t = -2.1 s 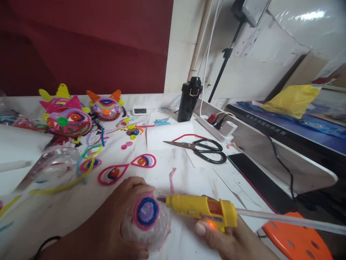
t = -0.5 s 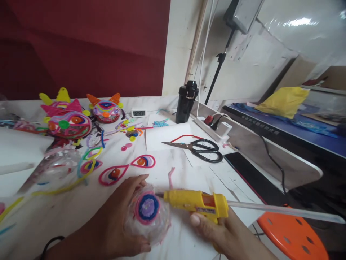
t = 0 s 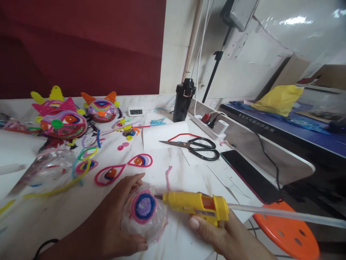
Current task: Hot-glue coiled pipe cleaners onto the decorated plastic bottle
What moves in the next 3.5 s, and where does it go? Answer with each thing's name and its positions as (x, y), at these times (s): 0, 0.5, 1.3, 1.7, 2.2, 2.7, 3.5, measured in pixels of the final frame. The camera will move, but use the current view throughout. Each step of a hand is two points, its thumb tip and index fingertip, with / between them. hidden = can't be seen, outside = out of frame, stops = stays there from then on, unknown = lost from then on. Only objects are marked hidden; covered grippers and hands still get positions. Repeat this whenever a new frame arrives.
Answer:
yellow hot glue gun: (201, 205) (209, 214) (177, 171) (190, 176) (207, 200) (227, 188) (189, 171)
clear plastic bottle dome with blue and purple coil: (144, 214) (145, 214) (145, 213) (145, 212) (144, 208) stops
pink pipe cleaner: (168, 181) (168, 181) (168, 181) (168, 181) (168, 181) (168, 181) (169, 171)
left hand: (140, 238)/(138, 178) (139, 236)/(139, 179) (143, 237)/(140, 177) (145, 240)/(139, 179) (135, 231)/(136, 177) (147, 168)/(154, 171) (164, 165)/(159, 169)
right hand: (184, 214)/(172, 210) (194, 219)/(187, 224) (161, 176)/(175, 205) (178, 182)/(181, 205) (197, 206)/(198, 223) (217, 188)/(212, 212) (199, 174)/(192, 172)

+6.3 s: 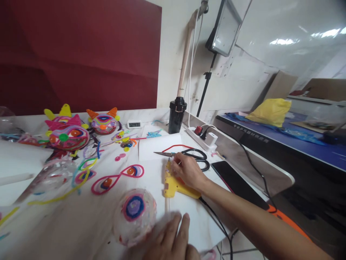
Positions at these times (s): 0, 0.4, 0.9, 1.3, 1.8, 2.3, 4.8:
pink pipe cleaner: (210, 254) (207, 230) (206, 230) (208, 233) (210, 227) (172, 200) (131, 193)
left hand: (186, 235)/(188, 224) (189, 211)/(188, 201) (184, 207)/(186, 196) (188, 208)/(186, 197) (195, 208)/(192, 212) (139, 211)/(150, 215) (124, 194)/(120, 201)
right hand: (168, 165)/(170, 163) (169, 167)/(170, 164) (167, 171)/(170, 170) (204, 138)/(211, 146) (192, 131)/(191, 128) (175, 185)/(169, 185) unknown

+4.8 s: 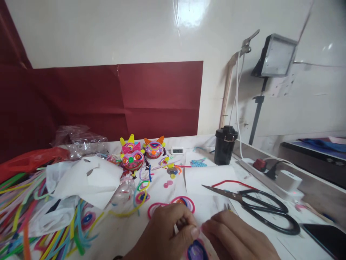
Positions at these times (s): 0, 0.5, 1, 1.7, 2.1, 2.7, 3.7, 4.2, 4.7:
yellow hot glue gun: (240, 236) (240, 236) (238, 234) (238, 219) stops
pink pipe cleaner: (200, 230) (211, 223) (212, 216) (212, 235) (212, 238) (212, 241) (213, 236) (213, 238) (214, 239)
left hand: (194, 230)/(190, 237) (186, 215)/(189, 221) (183, 212)/(189, 223) (189, 229)/(194, 246) (200, 231)/(204, 240) (214, 248)/(207, 253) (202, 229)/(201, 234) (196, 229)/(202, 243) (209, 238)/(206, 244)

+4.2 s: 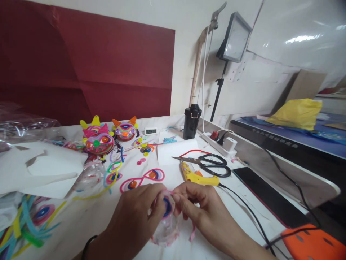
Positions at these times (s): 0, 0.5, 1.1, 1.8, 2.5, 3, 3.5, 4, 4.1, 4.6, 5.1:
pink pipe cleaner: (173, 193) (173, 193) (175, 191) (179, 191) (177, 193) (178, 190) (185, 202) (184, 198) (183, 199) (180, 203) (181, 210)
left hand: (159, 190)/(164, 199) (168, 193)/(168, 199) (167, 194)/(166, 201) unknown
right hand: (171, 194)/(173, 211) (175, 194)/(172, 206) (180, 190)/(179, 204) (185, 194)/(185, 209) (186, 195)/(182, 201) (187, 190)/(185, 202) (194, 208)/(196, 219) (193, 207)/(189, 205) (190, 207)/(184, 205) (185, 210)/(181, 213) (183, 216)/(176, 210)

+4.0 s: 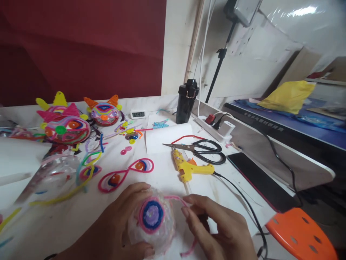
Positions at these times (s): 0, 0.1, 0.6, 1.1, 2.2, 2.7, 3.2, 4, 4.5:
pink pipe cleaner: (176, 198) (174, 200) (170, 204) (172, 212) (168, 225) (167, 235) (166, 240) (171, 232) hidden
left hand: (142, 242)/(149, 195) (141, 245)/(149, 196) (143, 246)/(152, 195) (144, 243)/(158, 196) (149, 244)/(163, 202) (149, 243)/(163, 203) (148, 243)/(162, 202) (146, 235)/(159, 205) (143, 237)/(158, 203)
right hand: (187, 209)/(182, 207) (183, 209)/(176, 207) (177, 212)/(172, 215) (174, 220)/(165, 211) (165, 222)/(159, 224) (163, 231)/(160, 208) (172, 239)/(159, 206) (170, 245)/(164, 215) unknown

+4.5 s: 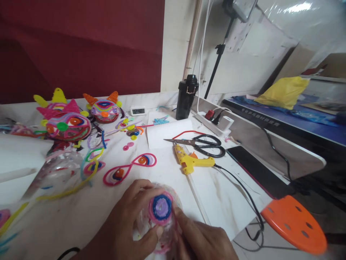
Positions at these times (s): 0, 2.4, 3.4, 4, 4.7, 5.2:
yellow hot glue gun: (189, 162) (187, 163) (213, 175) (226, 207) (216, 210) (212, 207)
pink pipe cleaner: hidden (177, 208) hidden (181, 218) stops
left hand: (150, 225)/(163, 194) (148, 215)/(165, 196) unknown

